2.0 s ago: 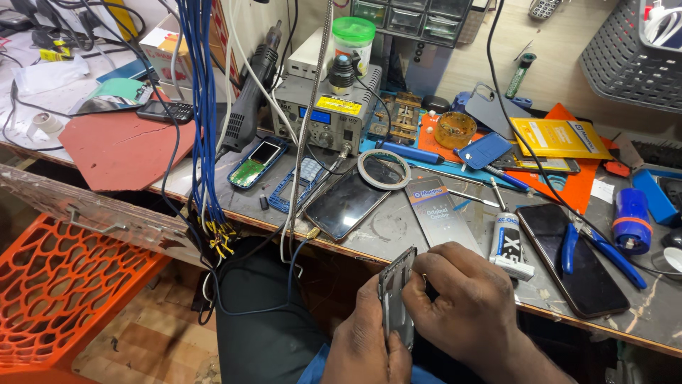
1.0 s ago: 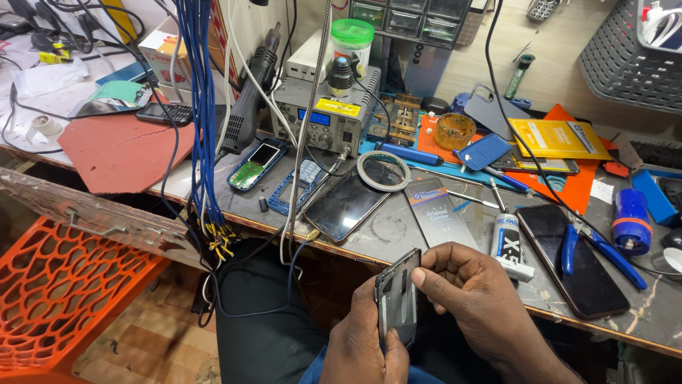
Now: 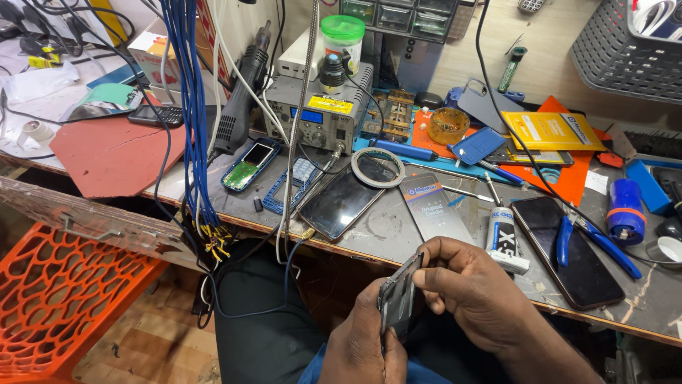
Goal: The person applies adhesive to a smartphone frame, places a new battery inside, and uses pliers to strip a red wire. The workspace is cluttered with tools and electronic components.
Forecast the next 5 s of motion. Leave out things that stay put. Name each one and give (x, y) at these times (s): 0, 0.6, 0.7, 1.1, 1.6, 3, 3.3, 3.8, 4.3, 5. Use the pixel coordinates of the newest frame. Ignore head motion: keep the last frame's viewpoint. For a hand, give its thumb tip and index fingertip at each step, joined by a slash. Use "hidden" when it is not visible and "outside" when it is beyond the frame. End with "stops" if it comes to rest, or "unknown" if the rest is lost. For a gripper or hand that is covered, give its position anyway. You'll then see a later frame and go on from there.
silver smartphone frame: (399, 299) (399, 301) (398, 300) (410, 292) (416, 295) (332, 300) (337, 301) (345, 298) (362, 320) (370, 346)
double-ended metal spudger: (440, 171) (440, 171) (440, 171) (440, 171) (440, 171) (440, 171) (440, 171) (453, 168) (458, 157) (486, 301)
left hand: (394, 329)/(373, 274) (390, 329)/(385, 277) (388, 327)/(387, 278) (390, 324)/(399, 284) (398, 313)/(407, 284) (295, 274)/(322, 256) (304, 271)/(324, 258) (318, 273)/(333, 259) (285, 276)/(366, 268) (371, 331)/(394, 304)
right hand: (418, 277)/(419, 269) (423, 282)/(423, 269) (426, 285)/(427, 274) (428, 287)/(425, 294) (434, 287)/(432, 290) (481, 182)/(471, 175) (479, 181)/(469, 177) (480, 180)/(469, 170) (469, 173)/(473, 165) (415, 309)/(411, 298)

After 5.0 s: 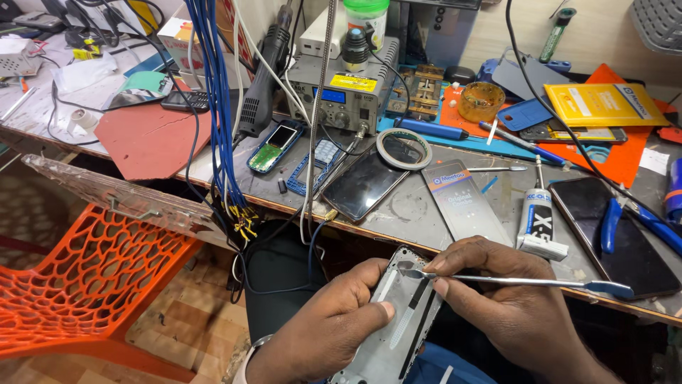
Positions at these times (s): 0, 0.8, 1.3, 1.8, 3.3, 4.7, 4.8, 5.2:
silver smartphone frame: (392, 323) (394, 324) (398, 322) (399, 322) (393, 316) (381, 304) (378, 298) (351, 283)
double-ended metal spudger: (517, 282) (499, 256) (504, 257) (499, 251) (508, 281) (406, 301) (410, 305) (569, 158)
left hand: (393, 308)/(417, 283) (393, 313)/(419, 288) (393, 311)/(417, 286) (395, 310)/(409, 297) (389, 302)/(411, 272) (376, 279)/(395, 262) (360, 256)/(390, 256) (315, 234)/(365, 235)
right hand: (439, 288)/(436, 277) (444, 276)/(439, 267) (444, 276)/(439, 269) (444, 273)/(438, 266) (432, 290)/(429, 277) (391, 274)/(396, 271) (399, 281)/(406, 277) (500, 156)/(506, 137)

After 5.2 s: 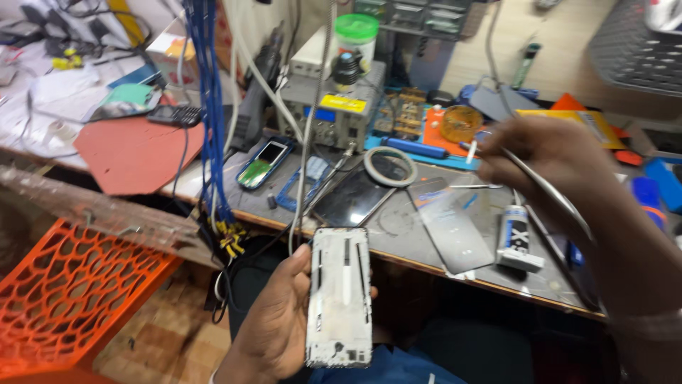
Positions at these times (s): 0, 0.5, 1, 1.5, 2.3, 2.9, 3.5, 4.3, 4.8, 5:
silver smartphone frame: (340, 298) (338, 303) (339, 294) (326, 287) (324, 286) (329, 290) (334, 288) hidden hidden hidden
replacement phone screen with Original Combo label: (450, 225) (450, 225) (442, 223) (456, 220) (370, 279) (367, 287) (377, 289) (374, 294) stops
double-ended metal spudger: (535, 179) (480, 113) (467, 154) stops
left hand: (305, 250)/(353, 250) (295, 259)/(346, 251) (286, 256)/(342, 247) (255, 263)/(326, 239) (277, 274)/(345, 237) (297, 282)/(349, 240) (317, 280)/(353, 245) (352, 282)/(362, 246) stops
right hand: (476, 177)/(481, 160) (480, 122)/(491, 104) (426, 243)/(463, 181) (474, 224)/(465, 209) (403, 299)/(397, 271) (396, 300)/(389, 274) (401, 299)/(393, 275) (387, 311)/(400, 262) (382, 318)/(399, 262) (375, 325)/(399, 264)

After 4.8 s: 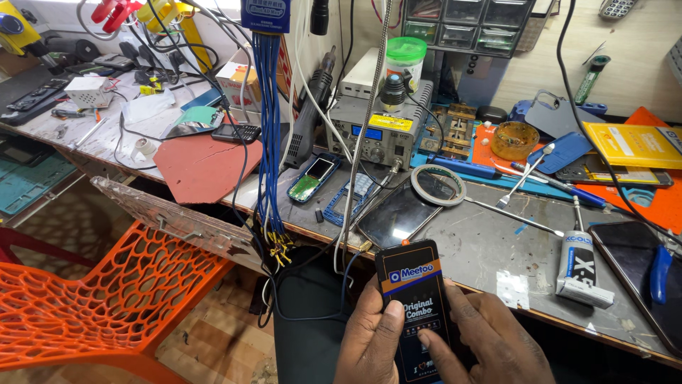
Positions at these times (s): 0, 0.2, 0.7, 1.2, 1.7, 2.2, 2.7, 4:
silver smartphone frame: hidden hidden (389, 295) (436, 300) (428, 315) (432, 313) (409, 318) (505, 215)
replacement phone screen with Original Combo label: (420, 315) (420, 316) (416, 318) (412, 342) (386, 337) (400, 345) (469, 309) (565, 332)
left hand: (397, 302)/(408, 264) (398, 304)/(405, 265) (388, 300)/(397, 261) (361, 284)/(448, 293) (355, 283)/(423, 274) (363, 285)/(428, 282) (357, 269)/(418, 268) (523, 262)/(514, 239)
right hand: (427, 340)/(447, 284) (419, 347)/(446, 287) (415, 378)/(433, 295) (425, 323)/(427, 339) (414, 364)/(397, 334) (421, 377)/(415, 335) (489, 324)/(463, 299) (600, 315)/(499, 299)

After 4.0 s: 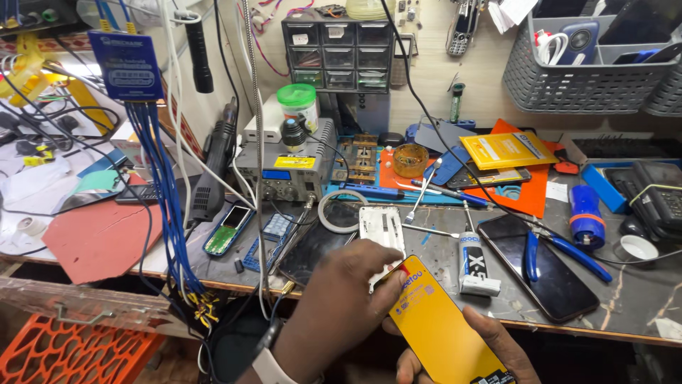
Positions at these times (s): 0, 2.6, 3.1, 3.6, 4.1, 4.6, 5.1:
silver smartphone frame: (382, 237) (382, 237) (382, 237) (382, 237) (382, 237) (393, 266) (379, 288)
replacement phone screen with Original Combo label: (448, 331) hidden outside (490, 348) (558, 367) (511, 358) (506, 338)
left hand: (401, 277)/(394, 256) outside outside (246, 329)/(231, 317) (283, 324)/(269, 303) (394, 267)/(347, 224) (356, 268)/(378, 259)
right hand: (472, 308)/(400, 313) outside outside (509, 346)/(438, 346) (572, 364)/(506, 341) (545, 372)/(500, 334) (537, 360)/(512, 311)

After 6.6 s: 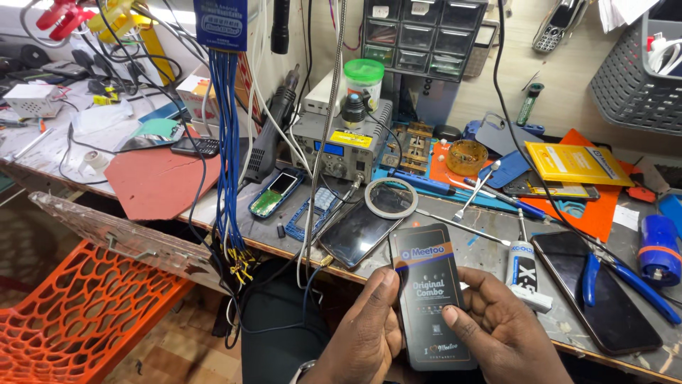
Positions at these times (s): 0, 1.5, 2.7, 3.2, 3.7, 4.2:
replacement phone screen with Original Combo label: (433, 297) (418, 308) (406, 296) (408, 296) (406, 297) (413, 342)
left hand: (388, 272)/(420, 271) (395, 303)/(410, 266) (392, 294)/(400, 266) (404, 322)/(395, 267) (397, 330)/(394, 274) (385, 302)/(390, 295)
right hand: (447, 311)/(438, 272) (456, 324)/(453, 297) (453, 352)/(436, 325) (445, 356)/(432, 315) (448, 347)/(432, 321) (447, 369)/(442, 357)

